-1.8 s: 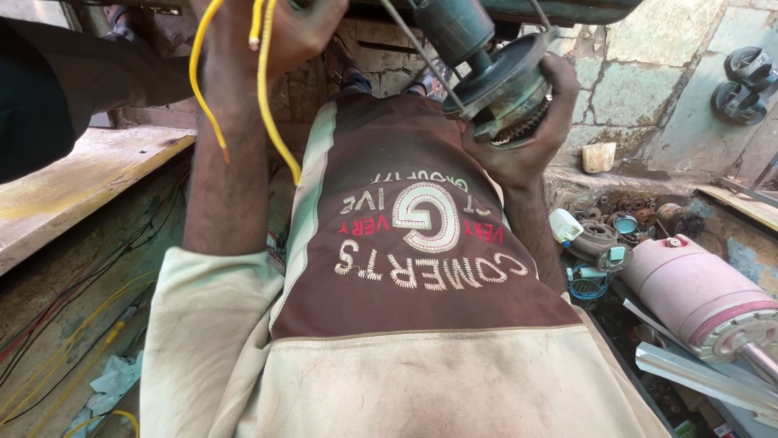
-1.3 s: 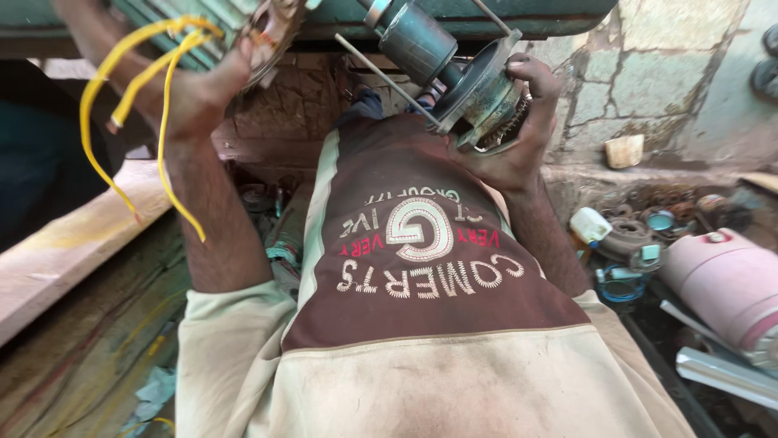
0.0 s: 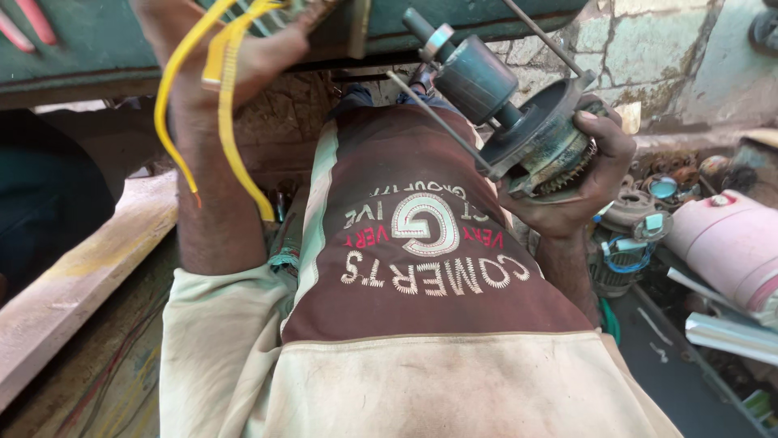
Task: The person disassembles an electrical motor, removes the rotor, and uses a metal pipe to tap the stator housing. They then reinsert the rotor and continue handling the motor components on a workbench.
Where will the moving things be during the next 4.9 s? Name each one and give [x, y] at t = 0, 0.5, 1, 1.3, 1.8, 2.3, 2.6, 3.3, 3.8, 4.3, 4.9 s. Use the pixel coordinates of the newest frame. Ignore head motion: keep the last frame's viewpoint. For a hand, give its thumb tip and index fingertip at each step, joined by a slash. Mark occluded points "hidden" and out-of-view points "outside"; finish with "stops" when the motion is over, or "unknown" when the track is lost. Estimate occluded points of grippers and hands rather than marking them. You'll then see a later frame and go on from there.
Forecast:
finned stator housing with yellow wires: hidden [366, 8] outside outside outside hidden hidden hidden hidden hidden hidden
rotor with end cap, gear and long bolts: [513, 119] [543, 111] [551, 109] [525, 94] [509, 87] [460, 73] [450, 83] [398, 73] [394, 65] [391, 63] [385, 77]
right hand: [490, 179]/[583, 120] [519, 172]/[622, 120] [526, 165]/[625, 126] [505, 157]/[602, 99] [486, 146]/[581, 81] [452, 127]/[520, 61] [485, 147]/[546, 54] [465, 76]/[453, 38] [453, 63]/[442, 22] [449, 62]/[442, 18] [438, 89]/[437, 36]

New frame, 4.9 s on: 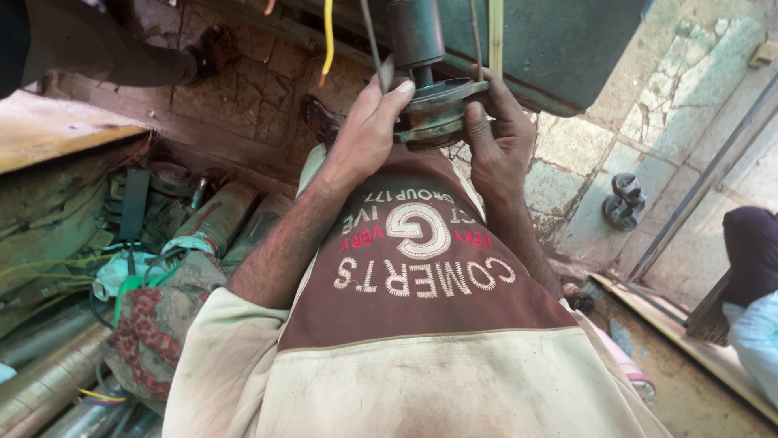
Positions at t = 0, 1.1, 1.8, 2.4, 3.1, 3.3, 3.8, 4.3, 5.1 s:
rotor with end cap, gear and long bolts: [425, 80] [424, 86] [418, 86] [420, 87] [423, 83] [426, 81] [449, 74] [438, 80] [446, 65]
left hand: [405, 85]/[413, 60] [402, 94]/[412, 60] [394, 93]/[405, 65] [397, 91]/[411, 64] [404, 86]/[421, 58] [406, 85]/[421, 57] [434, 86]/[426, 49] [421, 88]/[427, 53] [426, 73]/[419, 42]
right hand: [471, 106]/[479, 68] [465, 113]/[477, 75] [457, 114]/[471, 73] [465, 102]/[470, 74] [466, 94]/[476, 65] [475, 92]/[481, 61] [507, 83]/[504, 50] [494, 91]/[495, 57] [497, 70]/[506, 35]

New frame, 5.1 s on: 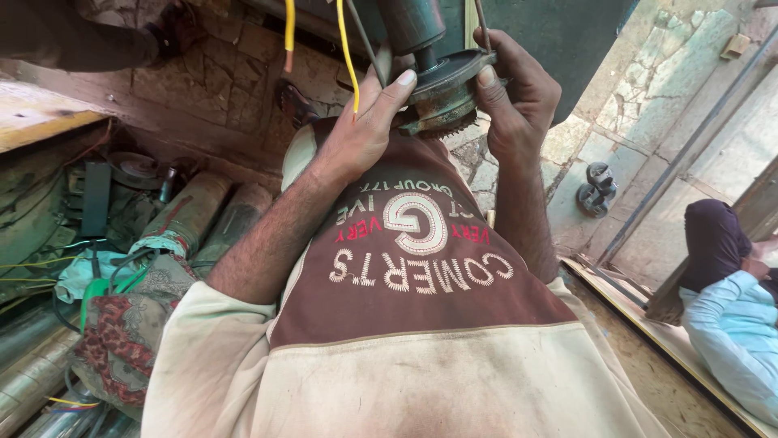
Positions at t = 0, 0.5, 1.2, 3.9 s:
rotor with end cap, gear and long bolts: [428, 63] [432, 41] [422, 16] outside
left hand: [408, 74]/[400, 36] [408, 51]/[406, 19] [387, 7]/outside unknown
right hand: [482, 72]/[490, 33] [489, 33]/outside outside [421, 30]/outside

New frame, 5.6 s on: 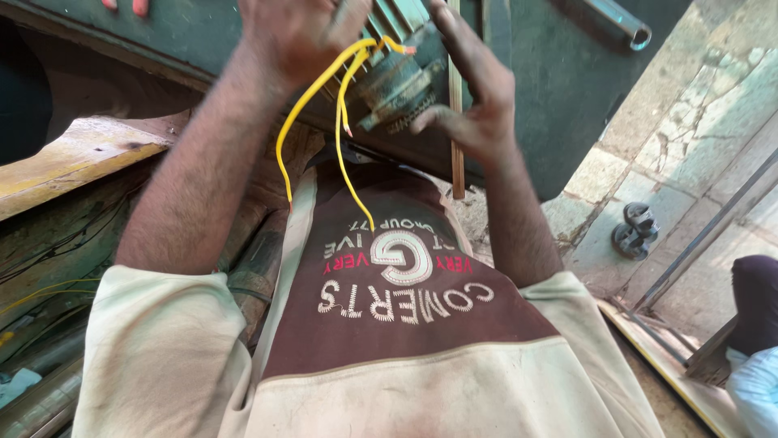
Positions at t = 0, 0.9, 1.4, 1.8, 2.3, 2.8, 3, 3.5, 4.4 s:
finned stator housing with yellow wires: hidden [382, 56] [366, 34] [351, 14] [375, 61] [399, 84] [391, 89] [390, 97] [390, 97]
rotor with end cap, gear and long bolts: [396, 92] [422, 73] [420, 85] [418, 95] [371, 161] [307, 112] [298, 94] [304, 86] [304, 86]
right hand: [407, 134]/[445, 21] outside/[518, 43] unknown

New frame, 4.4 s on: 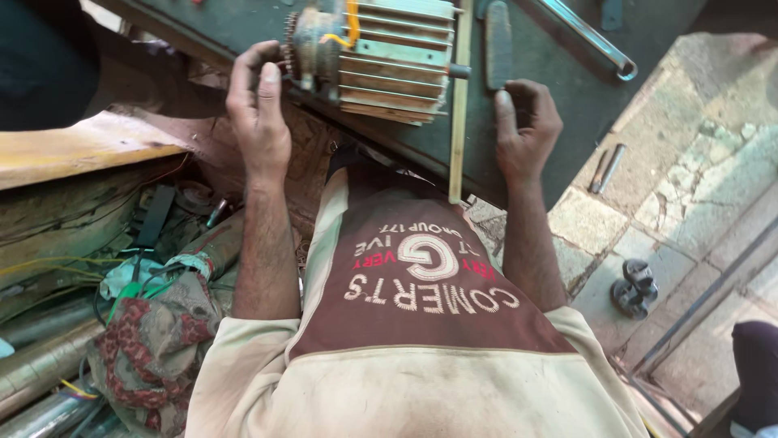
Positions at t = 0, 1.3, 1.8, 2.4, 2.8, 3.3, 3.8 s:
metal tool drawer: hidden [329, 130] [354, 150] [345, 199] [350, 206] [341, 196] [341, 196]
left hand: [268, 68]/[274, 47] [253, 22]/[259, 25] [249, 79]/[254, 75] [337, 196]/[334, 184] [339, 201]/[338, 180] [357, 197]/[354, 178] [366, 198]/[355, 178]
right hand: [503, 93]/[509, 87] [382, 190]/[411, 173] [394, 200]/[416, 184] [357, 238]/[365, 242] [370, 236]/[378, 247] [371, 233]/[374, 229] [371, 233]/[375, 228]

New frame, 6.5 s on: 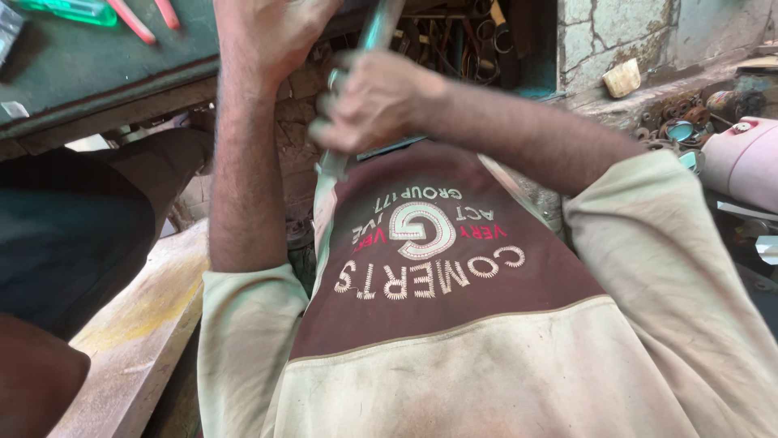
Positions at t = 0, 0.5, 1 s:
metal pipe: [362, 75] [388, 83] [532, 84]
right hand: [334, 159]/[349, 128] [353, 145]/[376, 119] [481, 70]/[501, 85]

